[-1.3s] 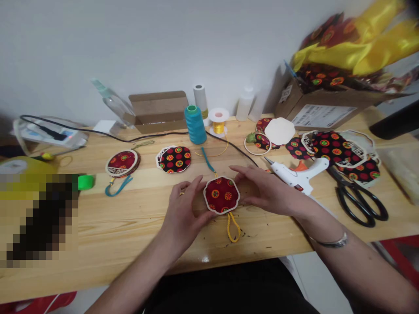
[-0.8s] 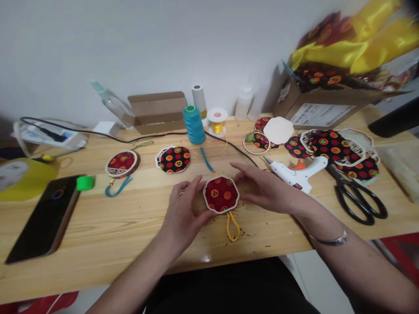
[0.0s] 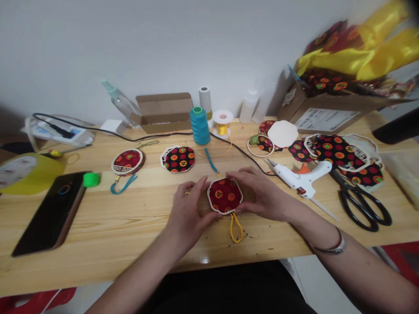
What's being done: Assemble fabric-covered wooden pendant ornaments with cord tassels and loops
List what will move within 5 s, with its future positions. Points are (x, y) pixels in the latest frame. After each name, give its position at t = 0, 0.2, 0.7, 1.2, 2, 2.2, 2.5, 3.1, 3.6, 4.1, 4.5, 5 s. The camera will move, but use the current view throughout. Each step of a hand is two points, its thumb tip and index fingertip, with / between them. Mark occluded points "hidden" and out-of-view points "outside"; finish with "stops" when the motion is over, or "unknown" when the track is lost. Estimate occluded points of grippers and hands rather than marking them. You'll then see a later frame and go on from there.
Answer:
left hand: (218, 210)/(209, 176) (220, 211)/(209, 176) (222, 210)/(211, 177) (222, 211)/(211, 178) (221, 210)/(211, 178) (221, 210)/(210, 178) (213, 203)/(218, 188) (223, 205)/(228, 187) (228, 208)/(230, 183) (228, 207)/(233, 180) (222, 206)/(240, 176) (217, 202)/(252, 192)
right hand: (237, 210)/(227, 174) (236, 209)/(227, 175) (236, 209)/(226, 175) (235, 209)/(226, 175) (235, 211)/(226, 175) (235, 211)/(226, 175) (235, 210)/(226, 175) (234, 209)/(226, 174) (234, 209)/(226, 173) (249, 184)/(247, 154) (254, 177)/(250, 154) (253, 177)/(249, 155)

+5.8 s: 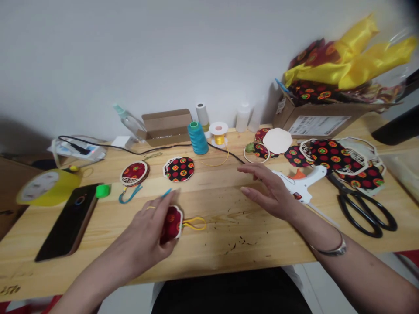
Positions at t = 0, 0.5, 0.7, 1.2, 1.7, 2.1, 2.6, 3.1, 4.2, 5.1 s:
red fabric pendant with yellow loop and teal tassel: (169, 224) (141, 208) (141, 209) (140, 213) (139, 213) (140, 213) (146, 208) (167, 172) (157, 164) (157, 164)
black patterned fabric-covered panel: (181, 168) (181, 168) (181, 168) (181, 168) (181, 168) (175, 171) (198, 185) (217, 200) (220, 204) (230, 177)
black patterned fabric panel with lattice face: (172, 169) (172, 169) (172, 169) (172, 169) (172, 169) (168, 171) (188, 186) (212, 203) (211, 203) (217, 198)
left hand: (170, 231)/(176, 193) (153, 204)/(138, 188) (154, 208)/(140, 190) (152, 218)/(134, 198) (153, 216)/(134, 197) (153, 215)/(134, 197) (157, 209)/(140, 193) (178, 173)/(157, 159) (202, 198)/(209, 181) (200, 176)/(207, 165)
right hand: (244, 189)/(238, 169) (242, 192)/(236, 171) (242, 192)/(237, 171) (242, 193)/(235, 175) (219, 222)/(210, 204) (172, 181)/(162, 166) (190, 193)/(187, 186) (211, 210)/(203, 196) (217, 227)/(205, 183) (227, 191)/(224, 156)

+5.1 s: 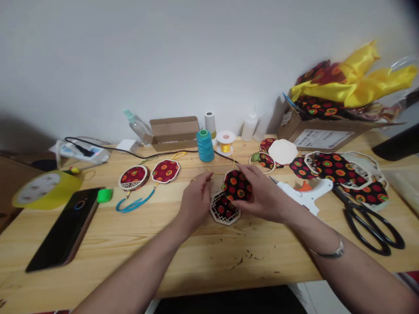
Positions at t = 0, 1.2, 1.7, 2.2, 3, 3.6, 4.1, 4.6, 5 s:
black patterned fabric-covered panel: (237, 187) (235, 180) (233, 182) (234, 182) (234, 177) (231, 177) (231, 176) (224, 184) (224, 184)
black patterned fabric panel with lattice face: (225, 208) (207, 186) (206, 183) (206, 182) (206, 173) (199, 174) (204, 181) (201, 176) (201, 176)
left hand: (208, 184)/(214, 174) (203, 173)/(213, 167) (219, 183)/(218, 173) (219, 184)/(218, 174) (209, 176)/(210, 169) (200, 174)/(188, 160) (205, 176)/(206, 168) (217, 182)/(221, 172) (218, 184)/(219, 173)
right hand: (235, 201)/(233, 166) (232, 198)/(241, 156) (231, 200)/(233, 163) (238, 177)/(240, 179) (248, 180)/(241, 180) (252, 181)/(241, 178) (251, 181)/(242, 178) (246, 185)/(231, 179) (245, 168)/(233, 175)

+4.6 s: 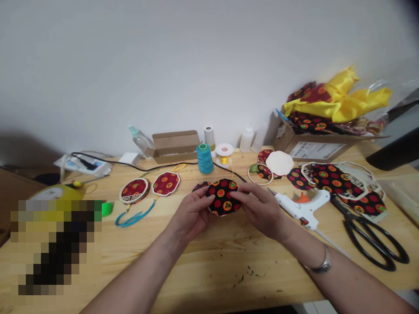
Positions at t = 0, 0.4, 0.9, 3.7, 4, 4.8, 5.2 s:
black patterned fabric-covered panel: (224, 197) (224, 196) (226, 198) (232, 223) (230, 220) (230, 218) (229, 216)
octagonal wooden lattice frame: (312, 174) (312, 174) (312, 174) (312, 174) (312, 173) (332, 134) (231, 213)
left hand: (217, 195)/(220, 184) (218, 197)/(219, 185) (221, 200)/(221, 189) (232, 230)/(237, 209) (230, 227)/(234, 206) (227, 216)/(233, 206) (204, 196)/(230, 197)
right hand: (245, 197)/(231, 192) (244, 181)/(233, 187) (233, 199)/(229, 196) (296, 232)/(294, 241) (319, 166)/(301, 164) (354, 139)/(348, 136) (244, 207)/(244, 208)

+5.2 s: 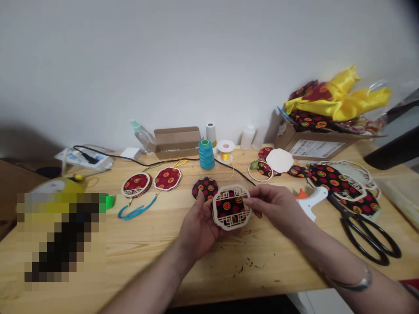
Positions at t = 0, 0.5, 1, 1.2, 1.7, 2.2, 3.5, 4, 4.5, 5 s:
black patterned fabric-covered panel: (230, 209) (229, 210) (229, 210) (229, 210) (232, 212) (234, 209) (230, 205) (222, 202) (216, 206) (217, 208)
octagonal wooden lattice frame: (232, 207) (229, 209) (229, 208) (229, 209) (232, 210) (234, 208) (230, 204) (218, 205) hidden hidden
left hand: (205, 191)/(231, 191) (209, 193)/(231, 194) (223, 204)/(232, 198) (224, 203)/(231, 198) (229, 210)/(236, 198) (227, 206)/(231, 197) (222, 200)/(225, 195) (214, 207)/(218, 187) (206, 196)/(213, 186) (216, 201)/(219, 191)
right hand: (245, 201)/(245, 202) (240, 203)/(240, 198) (241, 204)/(243, 190) (240, 199)/(243, 188) (241, 198)/(239, 200) (243, 196)/(242, 199) (240, 203)/(236, 207) (233, 221)/(225, 208) (211, 234)/(206, 222) (209, 239)/(209, 224)

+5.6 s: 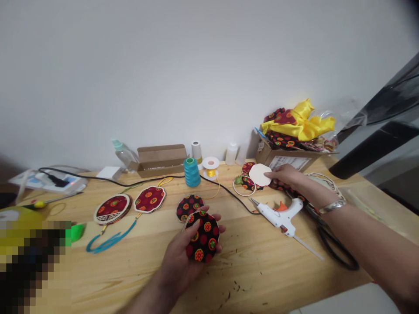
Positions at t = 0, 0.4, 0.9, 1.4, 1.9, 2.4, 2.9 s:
black patterned fabric-covered panel: (202, 237) (201, 236) (207, 243) (207, 244) (205, 242) (207, 238) (207, 239)
plain white scalloped wooden plate: (261, 174) (292, 178) (289, 184) stops
thin wooden ring: (244, 185) (244, 185) (244, 186) (246, 184) (254, 192) (206, 239) (207, 239)
left hand: (201, 221)/(203, 206) (201, 222)/(202, 205) (208, 227)/(213, 213) (208, 230)/(215, 216) (198, 221)/(212, 210) (179, 215)/(212, 210) (180, 217)/(213, 211)
right hand: (262, 173)/(272, 181) (299, 171)/(312, 180) (246, 192)/(247, 194) (250, 188)/(251, 192) (256, 183)/(257, 186) (213, 263)/(207, 265) (216, 258)/(211, 265)

